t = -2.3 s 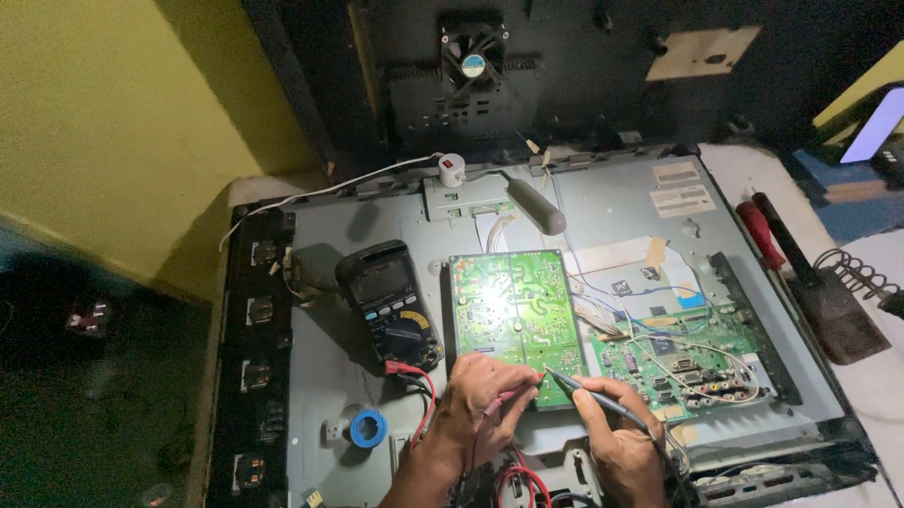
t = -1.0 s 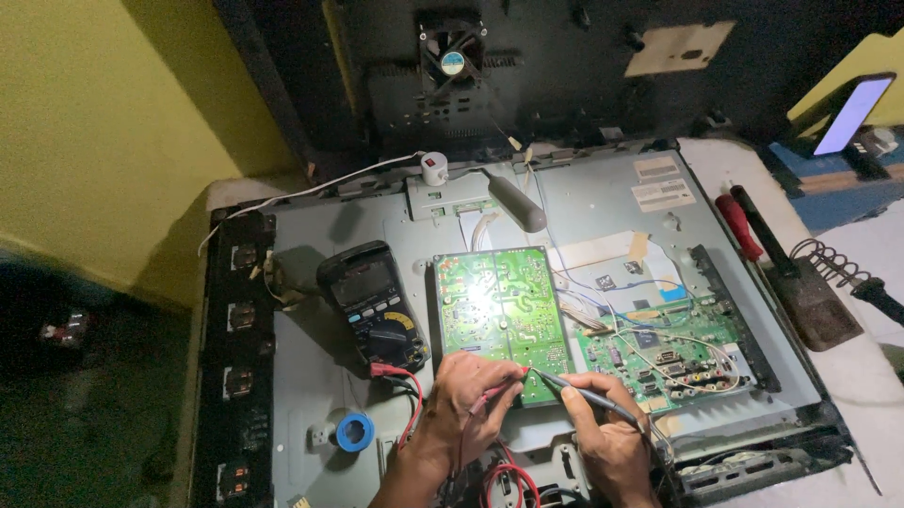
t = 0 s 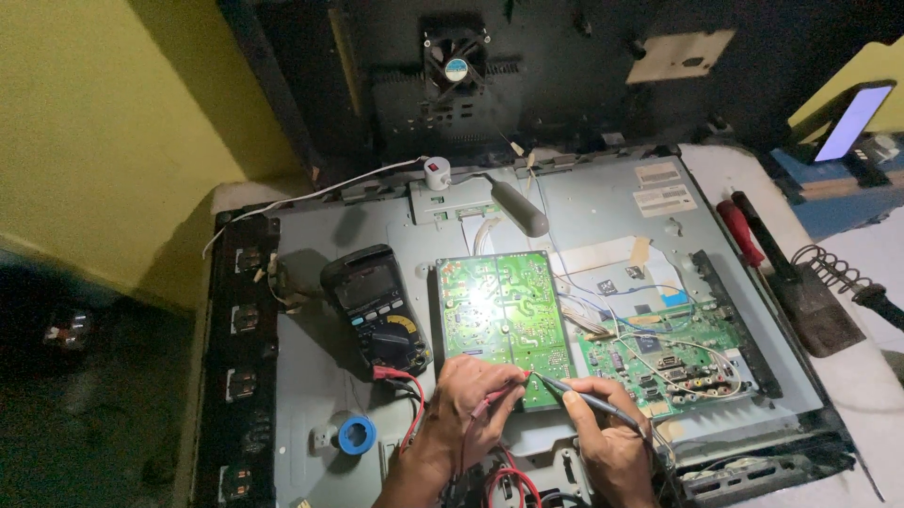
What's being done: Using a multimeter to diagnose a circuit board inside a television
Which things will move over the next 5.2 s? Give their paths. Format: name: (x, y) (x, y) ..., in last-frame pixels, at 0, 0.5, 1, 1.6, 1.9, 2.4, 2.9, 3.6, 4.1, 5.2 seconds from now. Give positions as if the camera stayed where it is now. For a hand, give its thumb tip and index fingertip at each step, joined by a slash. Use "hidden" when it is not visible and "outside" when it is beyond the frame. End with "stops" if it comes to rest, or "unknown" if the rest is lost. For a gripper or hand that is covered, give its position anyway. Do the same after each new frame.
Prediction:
dark gray multimeter probe: (585, 398) (585, 398) (584, 397) (584, 395) (584, 396) (584, 397) (583, 394) (583, 396) (595, 397) (609, 385)
left hand: (521, 389)/(522, 384) (521, 389)/(521, 384) (521, 390)/(522, 382) (522, 387)/(522, 379) (520, 384)/(520, 375) (529, 381)/(532, 373) (526, 386)/(535, 372) (528, 385)/(534, 373) (526, 394)/(535, 379) (525, 393)/(535, 380)
right hand: (571, 396)/(568, 390) (571, 395)/(568, 389) (572, 395)/(568, 389) (570, 393)/(565, 383) (570, 393)/(565, 386) (570, 394)/(564, 388) (570, 392)/(566, 389) (570, 394)/(565, 389) (578, 390)/(578, 382) (594, 379)/(593, 366)

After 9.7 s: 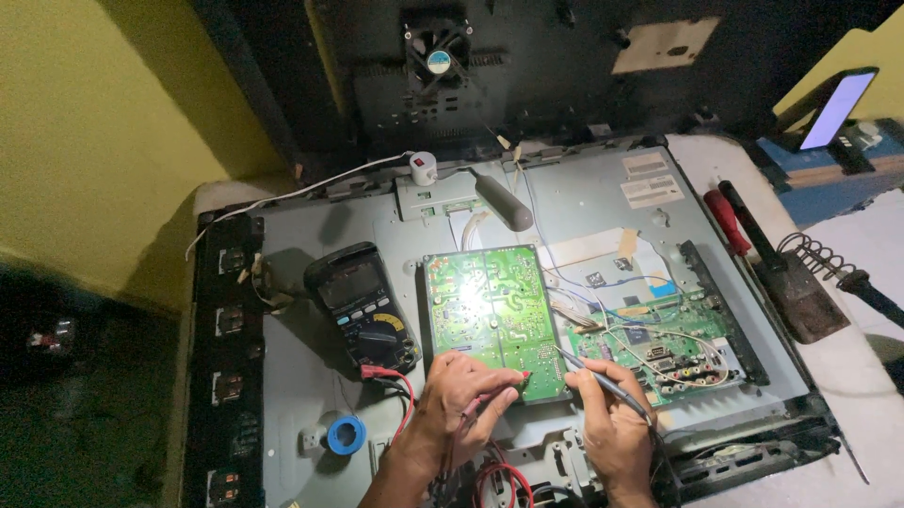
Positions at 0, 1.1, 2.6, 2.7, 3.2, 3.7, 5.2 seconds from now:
green and orange power supply board: (493, 325) (493, 325) (490, 324) (493, 321) (499, 329) (530, 326) (511, 361)
red multimeter probe: (486, 398) (484, 399) (421, 438) (421, 432) (436, 443) (465, 462) (428, 427)
dark gray multimeter probe: (602, 381) (601, 381) (587, 419) (587, 417) (639, 422) (648, 426) hidden
left hand: (513, 393)/(524, 383) (514, 392)/(524, 383) (444, 410)/(439, 414) (445, 401)/(440, 410) (471, 411)/(466, 428) (498, 428)/(490, 443) (478, 389)/(495, 359)
right hand: (583, 373)/(582, 365) (583, 373)/(584, 365) (560, 395)/(567, 385) (560, 392)/(569, 378) (594, 370)/(589, 372) (612, 362)/(621, 360) (531, 467)/(518, 453)

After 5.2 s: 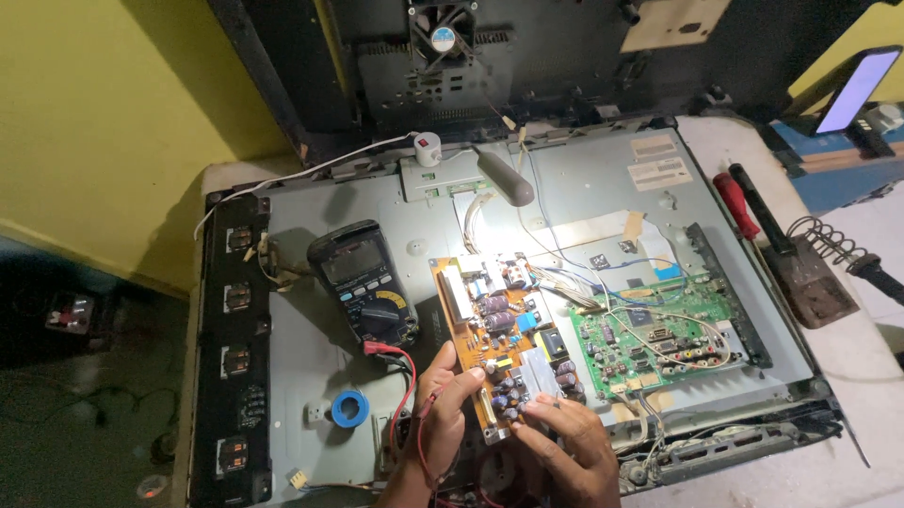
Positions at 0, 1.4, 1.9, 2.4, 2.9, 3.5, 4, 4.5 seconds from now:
green and orange power supply board: (511, 340) (511, 343) (511, 337) (504, 339) (503, 342) (504, 343) (510, 340) (547, 307)
red multimeter probe: (428, 404) (451, 408) (451, 403) (446, 403) (444, 406) (443, 407) (453, 400) (471, 390)
left hand: (477, 367)/(496, 339) (478, 376)/(476, 326) (475, 373)/(457, 332) (472, 374)/(456, 331) (474, 375)/(474, 322) (473, 374)/(469, 326) (483, 373)/(461, 330) (509, 356)/(503, 303)
right hand: (529, 443)/(516, 429) (497, 428)/(495, 420) (490, 419)/(510, 405) (484, 447)/(485, 428) (477, 440)/(479, 428) (483, 436)/(479, 426) (495, 437)/(509, 419) (557, 394)/(569, 358)

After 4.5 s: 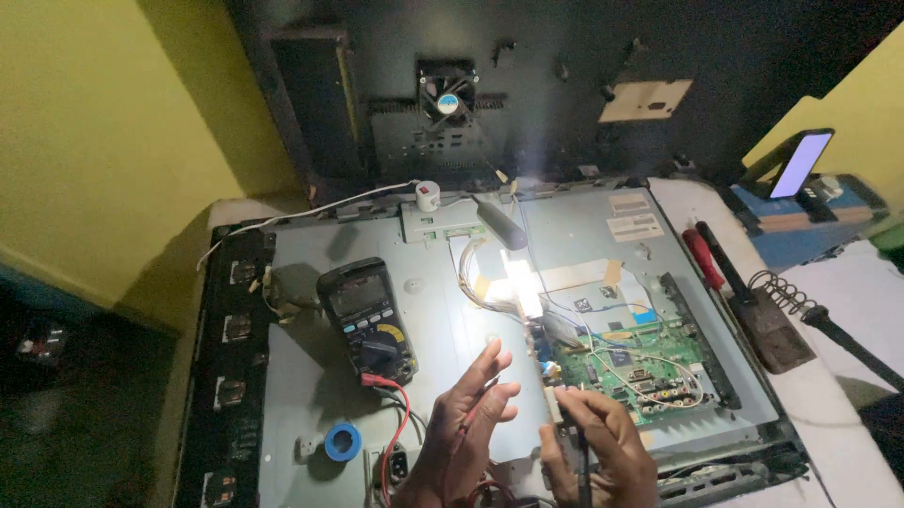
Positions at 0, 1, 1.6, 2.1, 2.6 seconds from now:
green and orange power supply board: (538, 343) (501, 350) stops
red multimeter probe: (468, 421) (442, 406) (458, 416) stops
dark gray multimeter probe: (581, 454) (596, 450) (628, 468) (640, 444) (601, 418)
left hand: (504, 387)/(497, 339) (461, 378)/(455, 354) (473, 389)/(453, 357) (464, 382)/(460, 366) (471, 392)/(467, 374)
right hand: (547, 426)/(559, 391) (567, 403)/(583, 387) (586, 424)/(581, 402) (604, 424)/(614, 417) (580, 415)/(584, 413)

